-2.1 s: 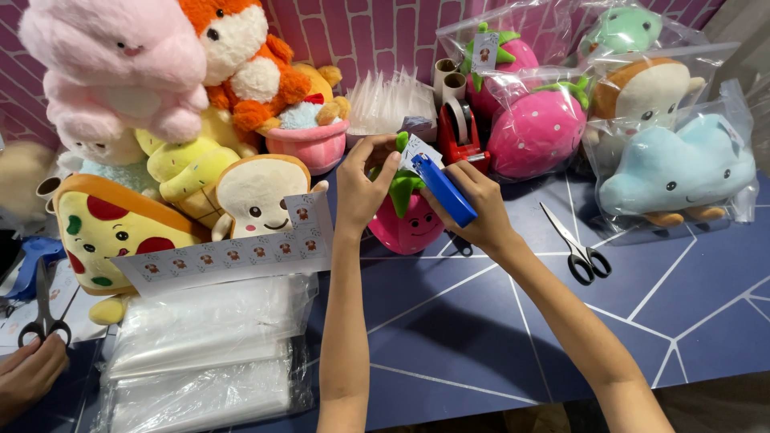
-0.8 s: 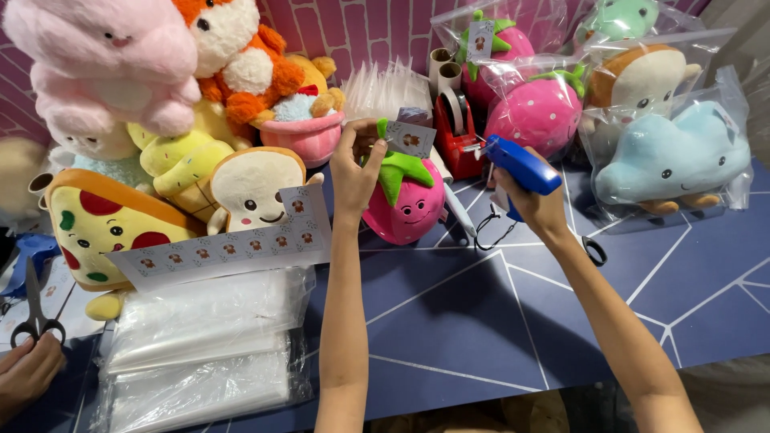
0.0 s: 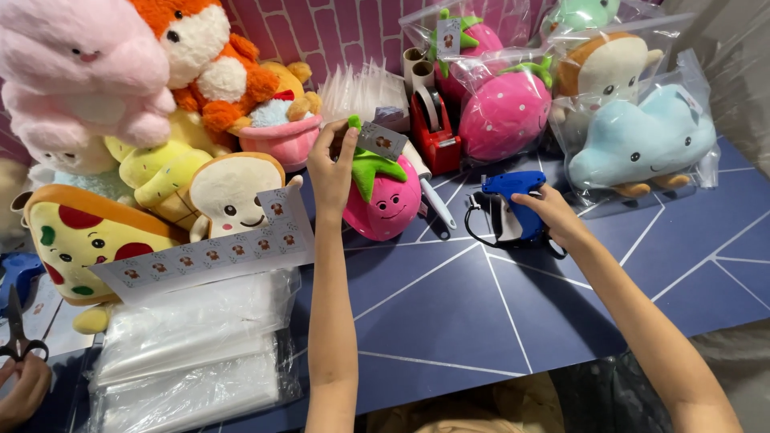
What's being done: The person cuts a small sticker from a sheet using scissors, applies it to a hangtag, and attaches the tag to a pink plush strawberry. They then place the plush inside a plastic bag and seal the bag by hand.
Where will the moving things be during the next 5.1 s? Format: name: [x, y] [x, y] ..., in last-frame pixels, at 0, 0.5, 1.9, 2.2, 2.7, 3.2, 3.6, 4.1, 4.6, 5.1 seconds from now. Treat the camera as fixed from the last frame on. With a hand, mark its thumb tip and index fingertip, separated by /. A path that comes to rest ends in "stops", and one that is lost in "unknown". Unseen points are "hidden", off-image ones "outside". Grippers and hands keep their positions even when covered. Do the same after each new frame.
pink plush strawberry with hangtag: [381, 195] [377, 196] [383, 199] [384, 199] [387, 195] [381, 185] [347, 141] [341, 135] [344, 137] [342, 141]
blue tagging gun: [517, 196] [506, 190] [498, 196] stops
left hand: [354, 127]/[357, 123] [350, 130]/[352, 124] [370, 129]/[372, 125] [369, 127]/[373, 121] [361, 137]/[359, 113] [351, 177]/[338, 168] [311, 141]/[301, 131] [304, 133]/[299, 120] [323, 138]/[304, 118] [356, 184]/[353, 167]
right hand: [510, 195]/[524, 185] [504, 192]/[527, 178] [403, 146]/[399, 150] [400, 162]/[402, 142] [416, 181]/[413, 146] [412, 169]/[407, 148] [374, 130]/[375, 109] [363, 125]/[366, 108] [388, 131]/[390, 109] [398, 197]/[392, 193]

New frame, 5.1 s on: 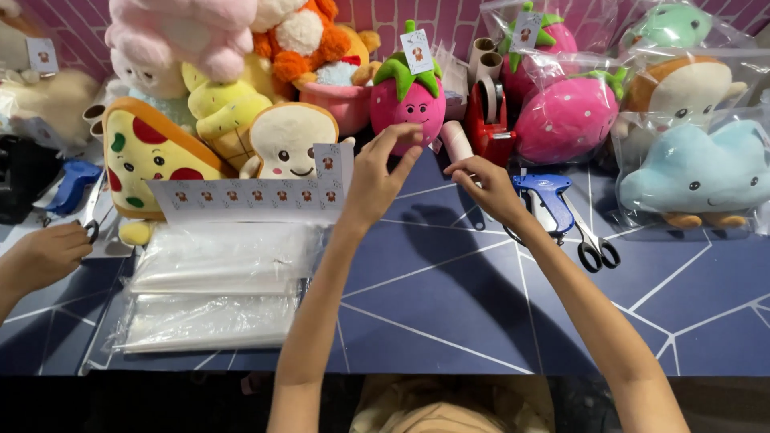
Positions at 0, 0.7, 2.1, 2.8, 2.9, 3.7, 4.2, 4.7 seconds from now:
clear plastic bag: hidden [259, 257] [271, 256] [308, 254] [311, 253] [331, 249] [354, 241] [386, 235]
left hand: [424, 148]/[424, 131] [309, 249]/[308, 234] [302, 239]/[305, 219] [325, 236]/[307, 218] [332, 231]/[306, 219] [290, 217]/[299, 219] [281, 218]/[294, 219] [282, 219]/[296, 218]
right hand: [452, 174]/[447, 170] [343, 231]/[340, 230] [360, 230]/[356, 230] [378, 239]/[378, 221] [381, 235]/[378, 228] [416, 214]/[408, 219] [439, 205]/[428, 219] [484, 200]/[471, 216]

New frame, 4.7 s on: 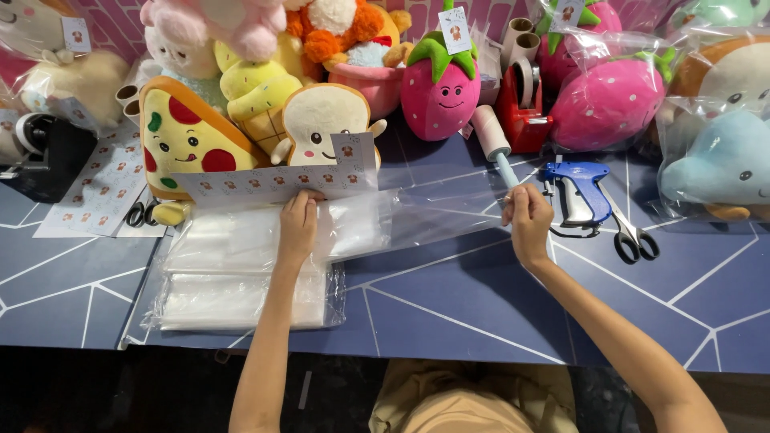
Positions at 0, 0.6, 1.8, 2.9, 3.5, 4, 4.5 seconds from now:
clear plastic bag: [415, 220] [473, 193] [473, 200] [545, 198] [542, 222] [534, 219] [519, 228]
left hand: [311, 201]/[324, 200] [321, 201]/[324, 201] [330, 204]/[323, 201] [483, 218]/[508, 203] [523, 241]/[526, 175] [442, 241]/[474, 251] [468, 218]/[473, 227]
right hand: [520, 187]/[505, 203] [603, 156]/[585, 170] [584, 163]/[581, 150] [608, 146]/[610, 120] [584, 237]/[568, 221] [610, 240]/[595, 245] [561, 254]/[565, 202]

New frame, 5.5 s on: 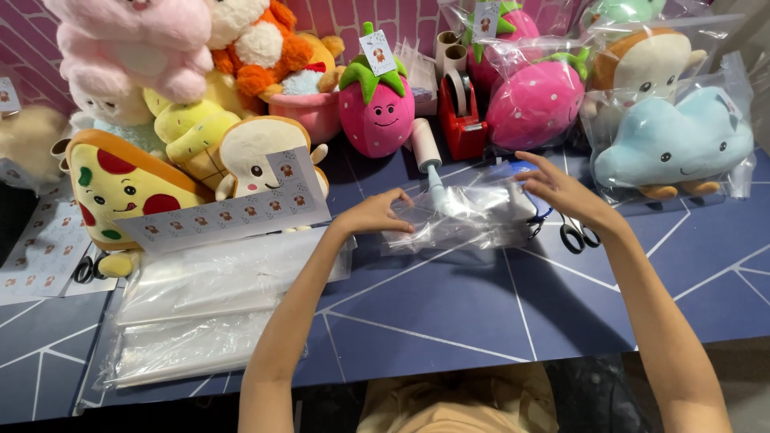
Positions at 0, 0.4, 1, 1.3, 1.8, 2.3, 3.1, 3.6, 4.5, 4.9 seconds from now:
clear plastic bag: [460, 216] [455, 205] [341, 199] [249, 234] [244, 237] [236, 244] [234, 239] [222, 246] [217, 251] [217, 251]
left hand: [413, 232]/[412, 208] [412, 221]/[404, 203] [283, 223]/[283, 196] [196, 221]/[151, 186] [203, 240]/[169, 211] [208, 232]/[139, 206] [218, 216]/[206, 190] [186, 223]/[162, 199] [252, 315]/[241, 308] [260, 324]/[249, 318]
right hand: [524, 182]/[517, 152] [499, 208]/[523, 153] [390, 192]/[390, 186] [313, 206]/[313, 201] [295, 219]/[308, 202] [305, 216]/[326, 200] [285, 233]/[289, 214] [283, 217]/[283, 209] [290, 311]/[275, 309] [284, 312]/[265, 311]

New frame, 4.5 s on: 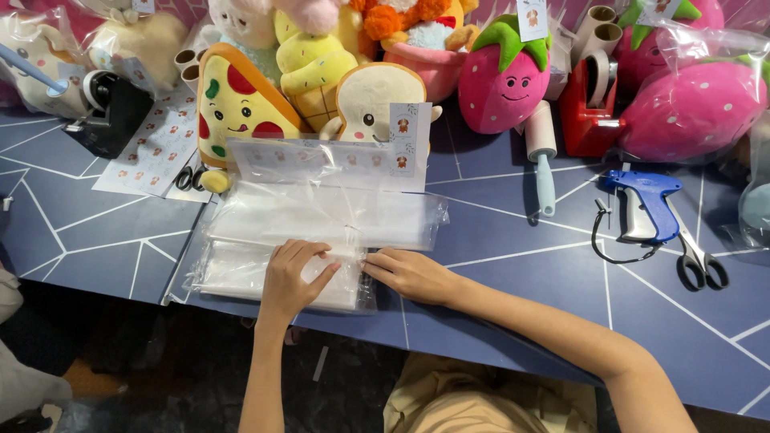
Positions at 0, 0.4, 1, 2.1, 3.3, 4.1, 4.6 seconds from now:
clear plastic bag: [283, 274] [283, 274] [281, 280] [285, 278] [367, 274] [414, 261] [531, 225]
left hand: [338, 263]/[330, 252] [344, 273]/[335, 265] [338, 262]/[332, 269] [337, 260]/[331, 270] [334, 263]/[329, 270] [365, 288]/[362, 274] [395, 275]/[381, 264]
right hand: [378, 269]/[363, 263] [372, 269]/[354, 262] [363, 268]/[357, 271] [362, 275]/[362, 276] [441, 271]/[448, 273] [487, 244]/[490, 249] [627, 217]/[620, 203]

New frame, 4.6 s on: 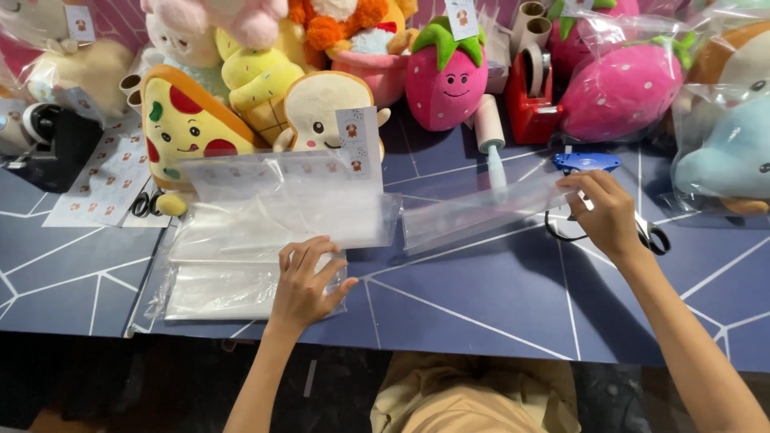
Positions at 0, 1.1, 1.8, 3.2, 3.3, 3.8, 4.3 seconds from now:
clear plastic bag: [277, 196] [267, 227] [278, 191] [284, 196] stops
clear plastic bag: [484, 213] [490, 223] [491, 231] [506, 173] [511, 159] [516, 113] [499, 132]
left hand: [359, 277]/[345, 267] [304, 250]/[243, 218] [311, 215]/[305, 193] [455, 182]/[453, 164] [459, 161]/[454, 149] [439, 115]/[443, 108] [440, 90]/[444, 82]
right hand: [572, 196]/[563, 183] [566, 187]/[559, 177] [560, 189]/[553, 182] [585, 153]/[587, 129] [596, 142]/[598, 119] [629, 147]/[620, 116] [561, 166]/[559, 158]

